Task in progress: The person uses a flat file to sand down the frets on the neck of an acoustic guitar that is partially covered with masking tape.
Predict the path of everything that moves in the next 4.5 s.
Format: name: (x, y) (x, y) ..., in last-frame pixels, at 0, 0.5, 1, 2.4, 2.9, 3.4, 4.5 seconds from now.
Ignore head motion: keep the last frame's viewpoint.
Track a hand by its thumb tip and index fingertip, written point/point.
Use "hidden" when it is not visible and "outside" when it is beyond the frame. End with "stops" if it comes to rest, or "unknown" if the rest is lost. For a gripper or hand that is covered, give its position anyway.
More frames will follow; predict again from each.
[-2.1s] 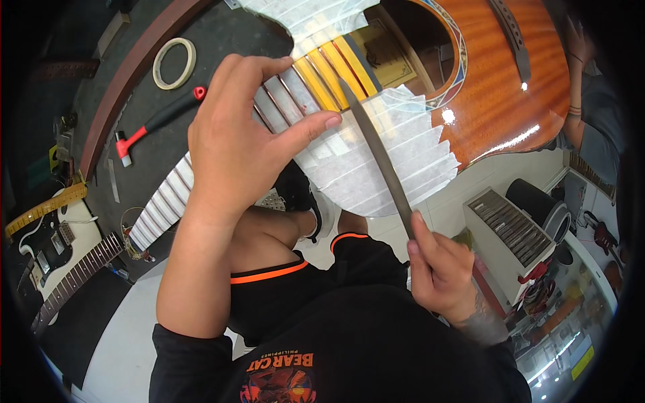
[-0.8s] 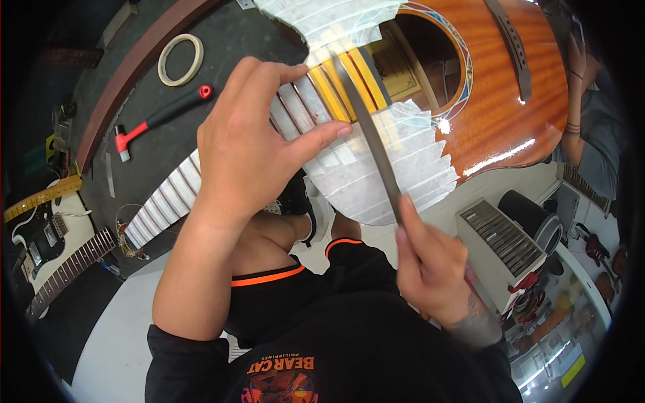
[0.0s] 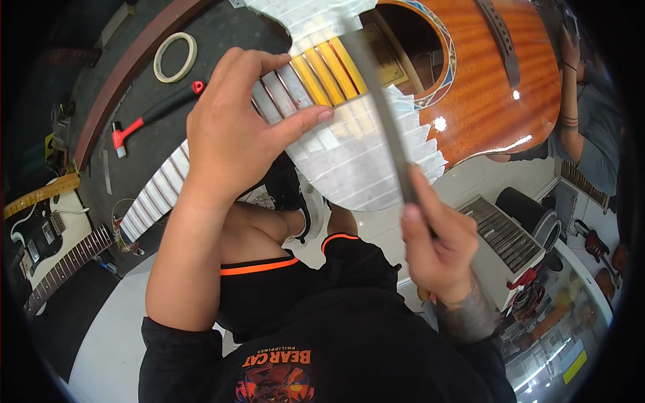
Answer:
long flat metal file: (384, 113) (420, 159) (374, 167) (381, 160) (372, 159) (330, 108) (365, 188)
left hand: (316, 113)/(277, 66) (312, 112)/(277, 61) (312, 110)/(278, 59) (318, 115)/(280, 68) (315, 120)/(278, 70) (308, 123)/(273, 72) (308, 126)/(272, 71)
right hand: (411, 208)/(413, 161) (422, 264)/(419, 222) (405, 262)/(405, 230) (407, 264)/(407, 231) (398, 256)/(399, 222) (384, 224)/(381, 177) (404, 283)/(404, 253)

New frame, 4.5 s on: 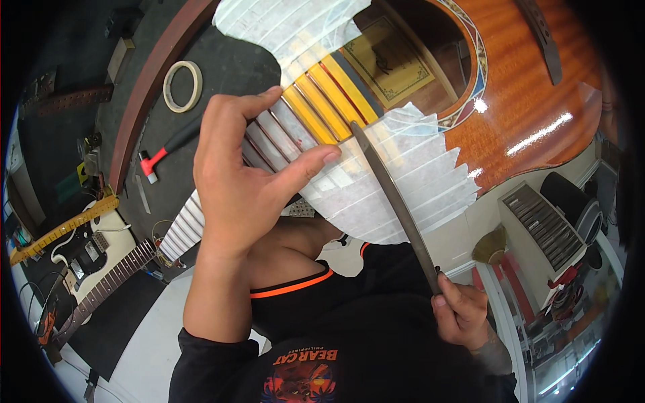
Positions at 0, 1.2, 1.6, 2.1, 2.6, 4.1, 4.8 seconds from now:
long flat metal file: (397, 201) (357, 118) (414, 183) (413, 188) (439, 156) (366, 119) (376, 129)
left hand: (323, 153)/(271, 100) (328, 148)/(277, 98) (331, 148)/(282, 98) (331, 147)/(283, 96) (326, 140)/(278, 91) (331, 141)/(291, 84) (328, 143)/(289, 88)
right hand: (434, 301)/(435, 274) (416, 248)/(406, 204) (437, 282)/(435, 257) (440, 285)/(439, 260) (447, 284)/(452, 254) (424, 234)/(407, 194) (425, 246)/(415, 209)

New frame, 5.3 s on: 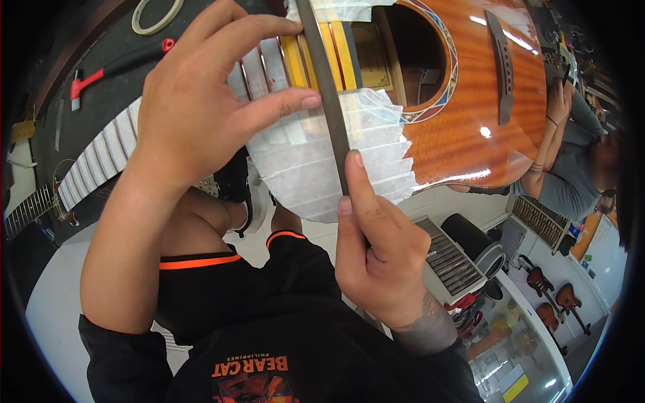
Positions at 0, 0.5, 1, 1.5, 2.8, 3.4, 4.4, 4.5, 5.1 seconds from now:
long flat metal file: (326, 83) (336, 112) (350, 177) (347, 162) (376, 148) (353, 172) (329, 96) (346, 154) (346, 173)
right hand: (349, 218)/(351, 165) (353, 237)/(354, 194) (358, 281)/(364, 254) (355, 270)/(361, 239) (373, 272)/(381, 240) (358, 274)/(363, 250) (352, 230)/(354, 185) (357, 261)/(361, 231) (354, 267)/(364, 241)

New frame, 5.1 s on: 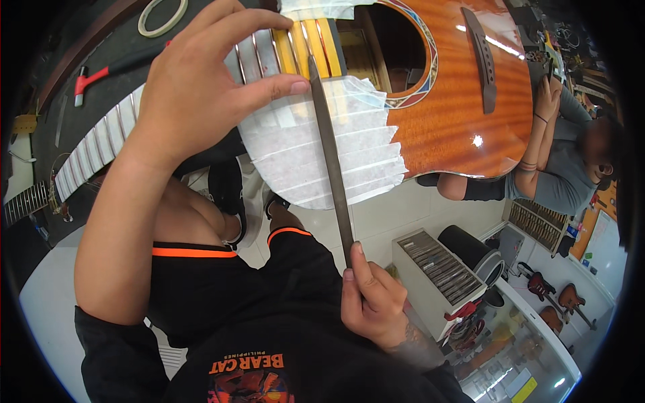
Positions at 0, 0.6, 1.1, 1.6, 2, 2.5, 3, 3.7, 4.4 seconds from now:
long flat metal file: (333, 163) (318, 133) (335, 165) (308, 64) (329, 131) (335, 158) (335, 168) (348, 162) (353, 168)
left hand: (292, 87)/(289, 27) (290, 85)/(284, 26) (291, 84)/(288, 25) (288, 86)/(284, 23) (293, 95)/(287, 28) (288, 96)/(283, 29) (288, 99)/(280, 32) (297, 84)/(293, 27) (300, 85)/(295, 26)
right hand: (346, 262)/(354, 228) (346, 257)/(347, 218) (355, 276)/(359, 244) (337, 191)/(334, 136) (349, 249)/(351, 202) (351, 271)/(358, 230) (352, 274)/(355, 239) (362, 275)/(365, 249) (355, 280)/(355, 254)

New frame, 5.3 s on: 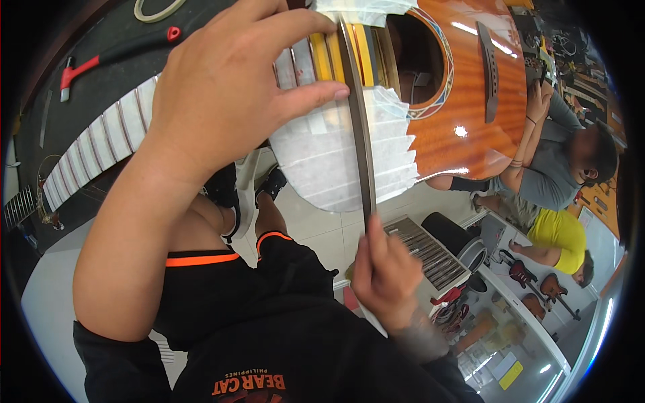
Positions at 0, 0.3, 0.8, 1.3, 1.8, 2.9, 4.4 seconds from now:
long flat metal file: (362, 128) (342, 71) (345, 104) (350, 141) (346, 153) (343, 140) (329, 77)
left hand: (326, 94)/(328, 31) (321, 90)/(319, 27) (318, 88)/(319, 27) (320, 89)/(322, 28) (313, 88)/(320, 28) (315, 87)/(315, 28) (308, 96)/(311, 30)
right hand: (362, 238)/(369, 203) (360, 199)/(364, 152) (360, 224)/(365, 187) (359, 244)/(364, 214) (359, 262)/(366, 231) (357, 248)/(363, 217) (348, 222)/(355, 175)

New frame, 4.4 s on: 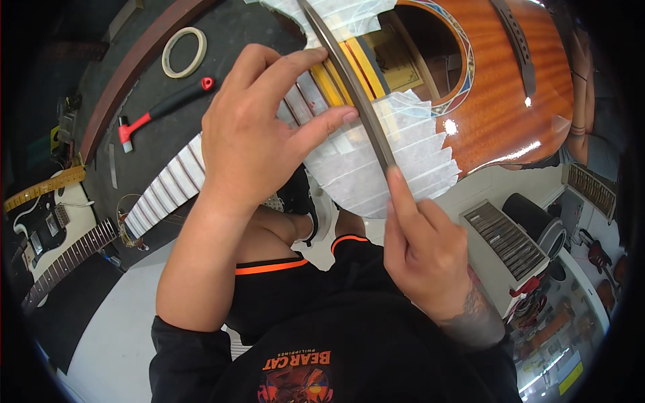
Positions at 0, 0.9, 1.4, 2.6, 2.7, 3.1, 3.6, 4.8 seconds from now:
long flat metal file: (356, 91) (421, 157) (403, 167) (378, 126) (403, 158) (397, 156) (417, 162) (364, 128)
left hand: (337, 116)/(317, 57) (337, 106)/(315, 56) (343, 99)/(323, 49) (343, 105)/(316, 54) (349, 103)/(324, 51) (345, 102)/(323, 50) (345, 101)/(324, 51) (330, 115)/(310, 55)
right hand: (400, 225)/(396, 182) (432, 266)/(436, 243) (426, 268)/(428, 249) (417, 230)/(410, 205) (421, 251)/(421, 231) (421, 246)/(419, 227) (438, 258)/(438, 236) (406, 243)/(402, 212)

